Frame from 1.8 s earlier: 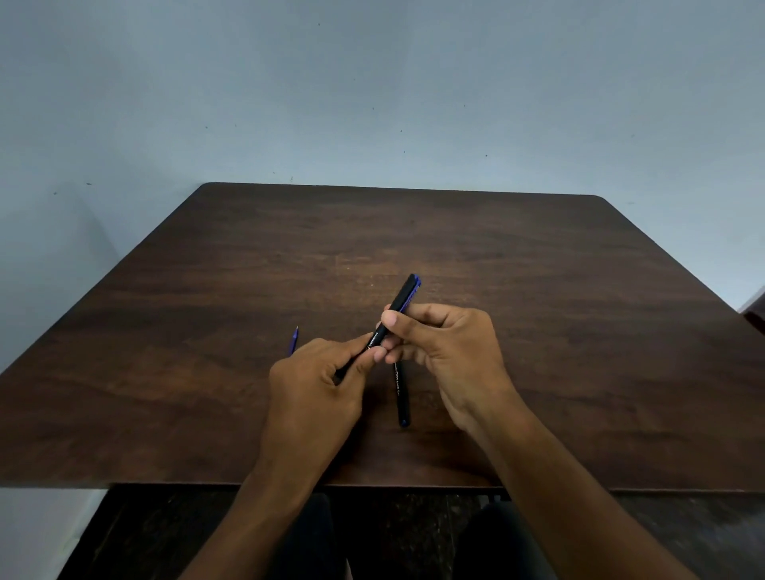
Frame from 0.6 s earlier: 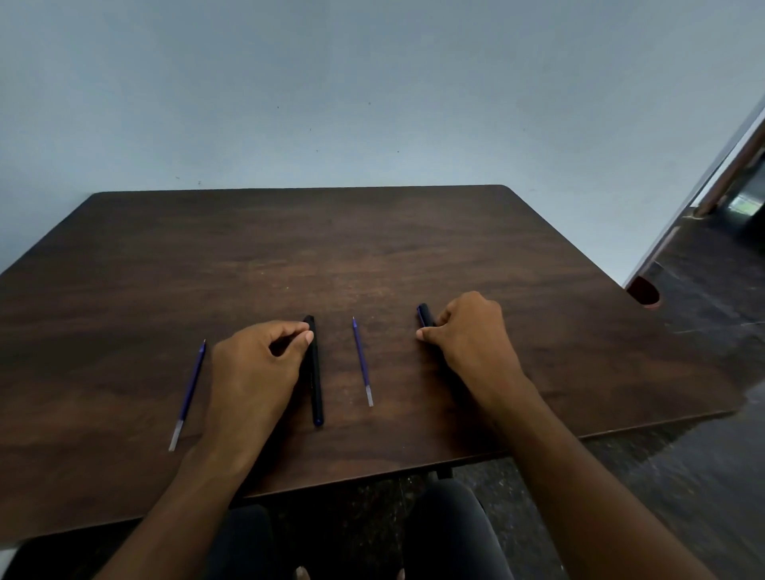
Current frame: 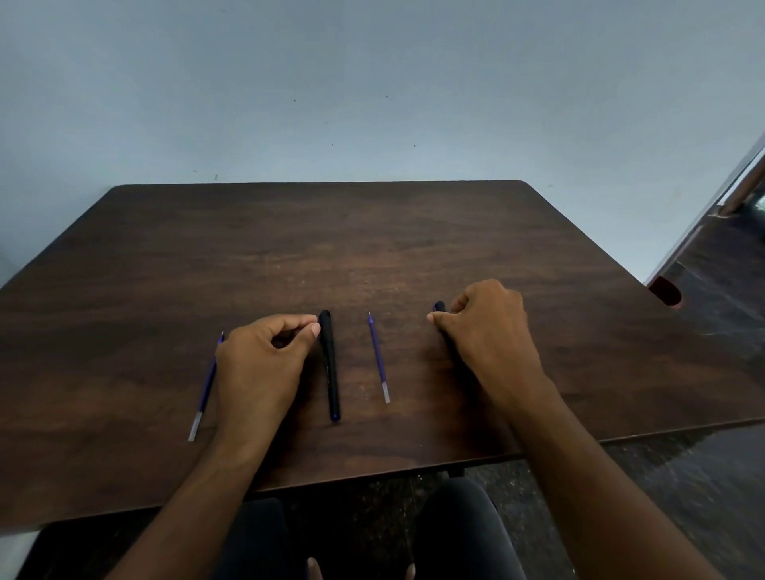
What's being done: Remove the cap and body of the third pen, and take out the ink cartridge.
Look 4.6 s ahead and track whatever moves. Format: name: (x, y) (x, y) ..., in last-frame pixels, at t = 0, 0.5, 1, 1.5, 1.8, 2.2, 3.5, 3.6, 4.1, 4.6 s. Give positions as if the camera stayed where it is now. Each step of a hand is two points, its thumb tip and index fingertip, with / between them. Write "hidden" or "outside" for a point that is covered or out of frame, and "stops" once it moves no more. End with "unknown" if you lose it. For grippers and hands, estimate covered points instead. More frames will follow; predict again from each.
black capped pen with blue clip: (446, 332) (433, 323) stops
black pen barrel: (332, 379) (332, 379) (344, 373) (349, 377) (326, 341) hidden (388, 355) (394, 354) (404, 365) (399, 368)
black pen cap with blue clip: (325, 326) (325, 326) (312, 310) (296, 317) (298, 315) (287, 317) (291, 296) (297, 308) (316, 317) (317, 325)
left hand: (315, 322)/(314, 313) (304, 318)/(303, 310) (299, 310)/(299, 305) (291, 311)/(301, 306) (296, 313)/(304, 304) (298, 315)/(303, 309) (288, 285)/(271, 280) (297, 291)/(282, 285) (331, 317)/(316, 300) (324, 316)/(311, 307)
right hand: (427, 312)/(449, 325) (311, 334)/(341, 339) (313, 329)/(335, 351) (305, 332)/(306, 345) (309, 321)/(309, 354) (307, 323)/(303, 355) (373, 335)/(370, 360) (382, 334)/(378, 356) (379, 344)/(379, 349) (375, 347)/(375, 356)

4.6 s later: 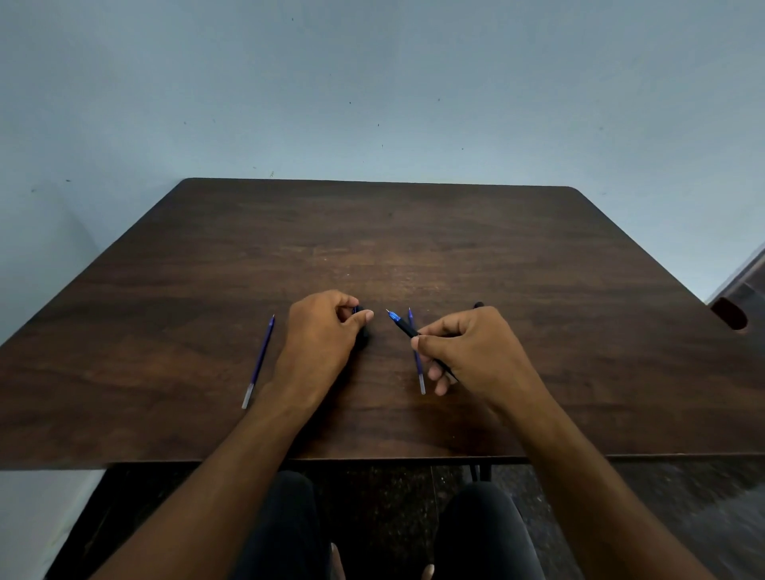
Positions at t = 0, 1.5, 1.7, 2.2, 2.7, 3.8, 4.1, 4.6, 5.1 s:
black pen barrel: (438, 360) (396, 337) (393, 335) (396, 334) (403, 341) (411, 352) (411, 353) stops
black pen cap with blue clip: (360, 315) (355, 339) stops
blue and black pen tip section: (402, 323) (368, 311) (364, 309) (372, 309) (372, 306) stops
left hand: (367, 307)/(355, 297) (375, 300)/(376, 307) (378, 288)/(352, 323) (373, 304)/(375, 297) (372, 300)/(379, 289) (369, 304)/(380, 289) (373, 297)/(372, 297) (373, 299)/(383, 286) (379, 288)/(371, 300)
right hand: (416, 338)/(415, 347) (389, 331)/(381, 335) (386, 329)/(380, 321) (390, 330)/(382, 331) (389, 328)/(382, 332) (393, 328)/(384, 332) (389, 327)/(381, 333) (393, 327)/(384, 330) (390, 330)/(386, 307)

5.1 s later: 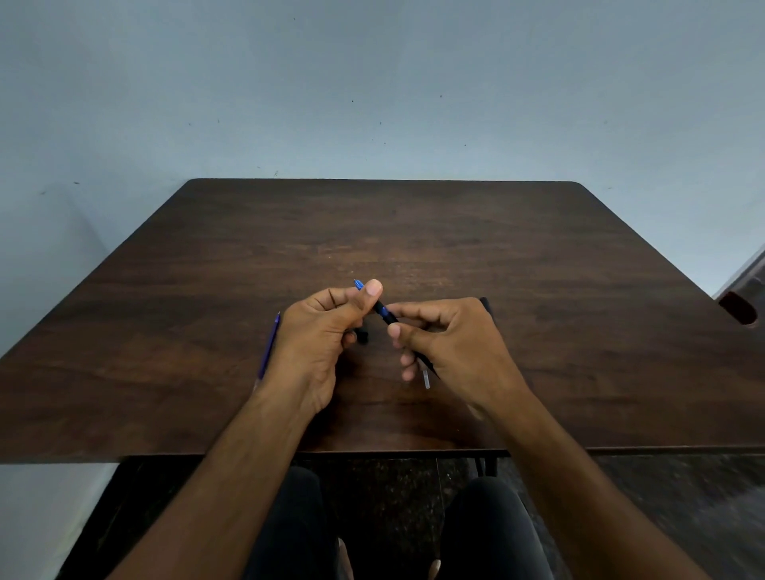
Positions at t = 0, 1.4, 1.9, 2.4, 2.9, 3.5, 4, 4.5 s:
blue and black pen tip section: (373, 299) (358, 345) (359, 347) (363, 347) (360, 361) stops
blue ink cartridge: hidden (387, 312) (385, 314) (383, 312) (383, 312) (370, 307) (360, 300) (324, 279)
left hand: (382, 285)/(374, 297) (381, 345)/(354, 352) (382, 348)/(353, 348) (387, 347)/(352, 352) (385, 336)/(351, 347) (373, 303)/(376, 314) (355, 286)/(360, 302) (300, 250)/(307, 259)
right hand: (394, 326)/(389, 304) (407, 332)/(399, 322) (405, 335)/(397, 324) (404, 335)/(396, 323) (404, 334)/(396, 324) (388, 334)/(382, 318) (388, 336)/(383, 328) (387, 340)/(383, 331)

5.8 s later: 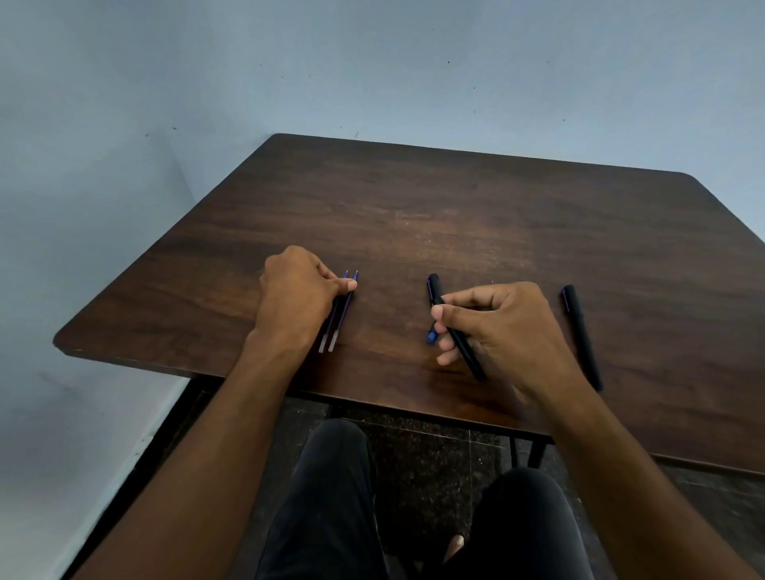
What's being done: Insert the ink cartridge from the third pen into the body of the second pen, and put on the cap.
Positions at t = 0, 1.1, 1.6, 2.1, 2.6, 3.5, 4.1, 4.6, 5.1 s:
black pen barrel: (460, 343) (474, 308) (463, 296) (451, 290) (451, 294) (450, 297) (450, 295) (450, 295) (440, 279)
blue ink cartridge: (500, 285) (500, 285) (500, 285) (500, 285) (503, 319) (549, 257) (509, 268) (504, 274) (489, 267)
left hand: (358, 279)/(340, 291) (477, 290)/(473, 274) (484, 300)/(483, 285) (465, 291)/(460, 275) (466, 297)/(461, 280) (465, 302)/(460, 287) (462, 298)/(457, 285) (462, 297)/(456, 284) (441, 281)/(450, 270)
right hand: (434, 309)/(435, 307) (487, 280)/(490, 278) (496, 280)/(493, 288) (477, 311)/(506, 324) (481, 313)/(512, 323) (541, 257)/(534, 267) (491, 276)/(486, 287) (536, 256)/(527, 264) (506, 252)/(502, 265)

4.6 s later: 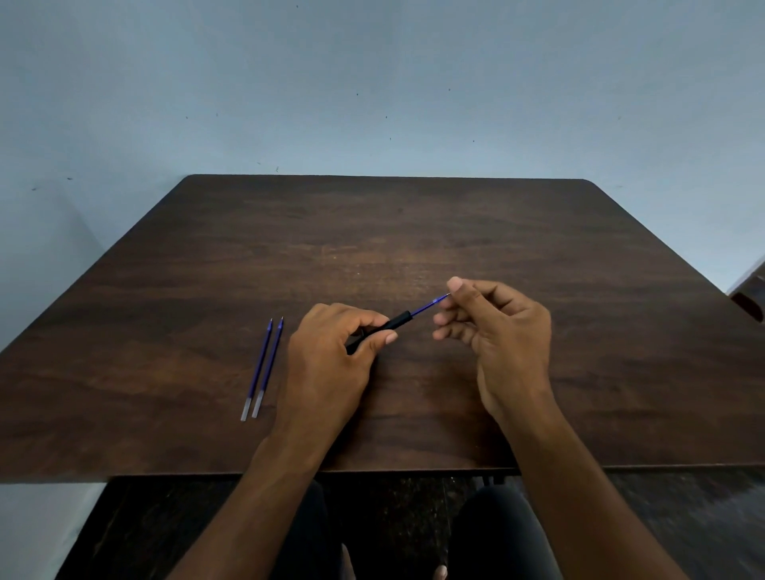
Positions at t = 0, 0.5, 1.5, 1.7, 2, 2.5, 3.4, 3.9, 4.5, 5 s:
black pen barrel: (378, 332) (366, 317) (355, 313) (355, 315) (357, 318) stops
blue and black pen tip section: hidden (369, 367) (378, 348) (402, 340) (449, 288) (446, 289) (405, 304) (407, 310) stops
blue ink cartridge: (424, 307) (408, 300) (387, 297) (394, 294) (400, 296) (400, 298) hidden hidden hidden hidden
left hand: (391, 333)/(383, 320) (367, 319)/(374, 306) (354, 323)/(366, 305) (353, 325)/(365, 309) (358, 326)/(368, 309) stops
right hand: (456, 282)/(449, 291) (425, 283)/(424, 295) (369, 350)/(396, 364) (394, 334)/(401, 355) (448, 286)/(439, 292) (445, 288)/(432, 293) (406, 307)/(398, 305) (401, 305)/(401, 322) (410, 303)/(413, 295) (411, 287)/(422, 322)

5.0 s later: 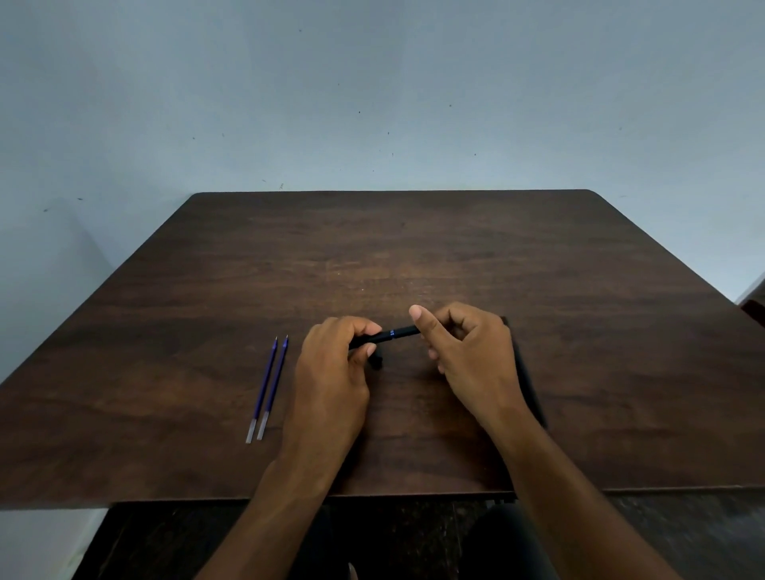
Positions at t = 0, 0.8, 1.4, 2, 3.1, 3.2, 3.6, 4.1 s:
black pen barrel: (363, 341) (363, 341) (364, 342) (364, 341) (341, 335) (337, 334) (340, 337) (358, 340)
black pen cap with blue clip: (375, 360) (375, 360) (375, 360) (375, 360) (375, 360) (375, 360) (378, 341) (450, 314)
blue and black pen tip section: (408, 331) (408, 331) (408, 334) (405, 331) (378, 304) (375, 302) (377, 306) (401, 320)
left hand: (367, 348)/(377, 330) (367, 348)/(377, 332) (367, 348)/(379, 332) (366, 348)/(378, 331) (352, 335)/(356, 316) (350, 335)/(354, 316) (349, 339)/(353, 320) (362, 348)/(371, 329)
right hand: (416, 305)/(427, 340) (423, 303)/(432, 349) (418, 309)/(431, 351) (415, 312)/(419, 339) (396, 336)/(409, 333) (383, 341)/(395, 341) (381, 343)/(388, 342) (438, 309)/(432, 311)

